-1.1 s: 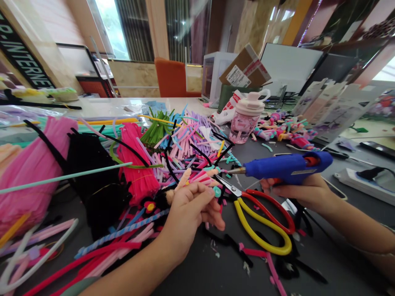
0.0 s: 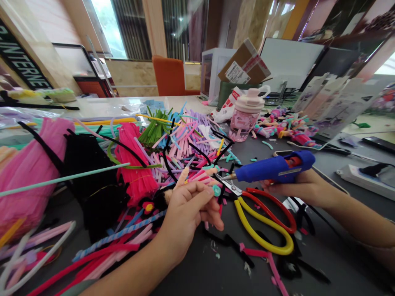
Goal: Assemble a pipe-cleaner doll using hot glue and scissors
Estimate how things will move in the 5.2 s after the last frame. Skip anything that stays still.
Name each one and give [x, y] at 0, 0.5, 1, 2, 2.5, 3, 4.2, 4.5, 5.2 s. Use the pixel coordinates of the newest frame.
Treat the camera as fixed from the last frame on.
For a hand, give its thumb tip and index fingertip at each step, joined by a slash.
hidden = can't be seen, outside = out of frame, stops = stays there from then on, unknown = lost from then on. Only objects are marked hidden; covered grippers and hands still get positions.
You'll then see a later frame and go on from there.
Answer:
blue hot glue gun: [279, 167] [280, 173] [276, 180] [268, 143] [266, 148] stops
small teal pipe-cleaner coil: [216, 191] [215, 189] [214, 189] [216, 191] [217, 191] [217, 189] hidden hidden [183, 148]
pink and peach pipe-cleaner doll: [196, 178] [196, 178] [196, 178] [196, 178] [196, 178] [196, 178] [214, 155] [232, 159] [206, 215]
right hand: [263, 190]/[262, 187] [268, 193]/[259, 190] [267, 196]/[269, 198] [262, 156]/[263, 155] [267, 162]/[282, 168] [229, 178]/[223, 178] [234, 128]/[234, 129] [226, 123]/[227, 130] [187, 181]/[199, 181]

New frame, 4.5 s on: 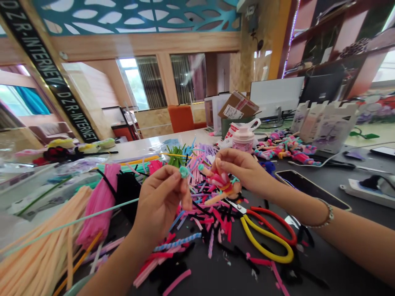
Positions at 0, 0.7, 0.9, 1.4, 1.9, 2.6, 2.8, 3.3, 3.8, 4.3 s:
small teal pipe-cleaner coil: [184, 172] [196, 178] [197, 181] [199, 184] [200, 186] [201, 187] stops
pink and peach pipe-cleaner doll: [222, 183] [211, 215] [210, 213] [211, 211] stops
left hand: [187, 173]/[180, 181] [194, 182]/[192, 185] [193, 184]/[194, 185] [195, 187]/[196, 188] [197, 189]/[197, 190] [196, 190]/[199, 191] [196, 190]/[201, 191] [194, 190]/[202, 191] [189, 187]/[200, 181] [183, 206]/[204, 183]
right hand: [215, 164]/[217, 166] [199, 195]/[206, 197] [200, 194]/[208, 198] [201, 192]/[212, 195] stops

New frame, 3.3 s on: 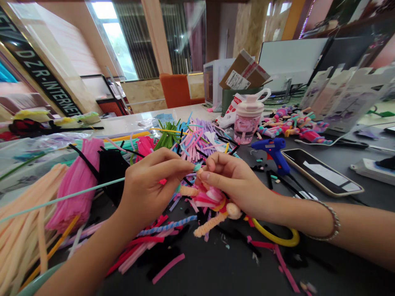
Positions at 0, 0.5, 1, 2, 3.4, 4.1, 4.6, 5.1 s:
left hand: [187, 170]/[198, 172] [180, 166]/[196, 159] [167, 195]/[201, 161] [182, 195]/[206, 166] [173, 185]/[199, 163] [176, 185]/[202, 164] [176, 183]/[205, 165] [187, 171]/[184, 152]
right hand: [197, 173]/[213, 176] [198, 175]/[213, 175] [198, 172]/[214, 174] [199, 174]/[216, 174] [200, 172]/[220, 172] [199, 173]/[220, 173] [199, 175]/[219, 174] [200, 170]/[220, 171]

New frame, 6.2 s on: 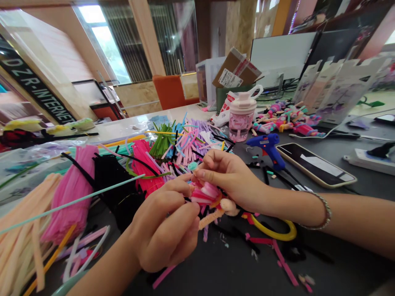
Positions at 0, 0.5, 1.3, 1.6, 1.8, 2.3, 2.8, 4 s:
left hand: [189, 215]/[200, 224] [192, 213]/[201, 218] [194, 214]/[203, 219] [193, 213]/[203, 217] [194, 213]/[203, 217] [194, 213]/[202, 216] stops

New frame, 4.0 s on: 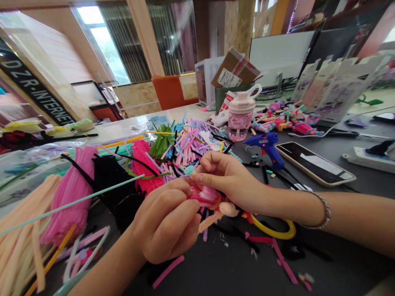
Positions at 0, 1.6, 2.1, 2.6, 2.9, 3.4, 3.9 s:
left hand: [192, 212]/[200, 214] [183, 208]/[185, 213] [179, 206]/[193, 202] [182, 209]/[195, 204] [183, 209]/[195, 206] [179, 209]/[197, 203] [182, 211]/[197, 207]

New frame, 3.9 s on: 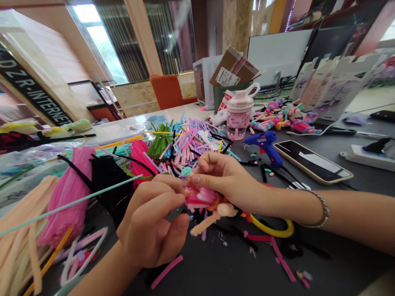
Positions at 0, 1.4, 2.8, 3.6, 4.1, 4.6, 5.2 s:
left hand: [180, 211]/[193, 207] [177, 200]/[190, 196] [179, 181]/[175, 183] [172, 177]/[169, 182] [176, 181]/[168, 185] [177, 177]/[176, 185] [182, 177]/[177, 181]

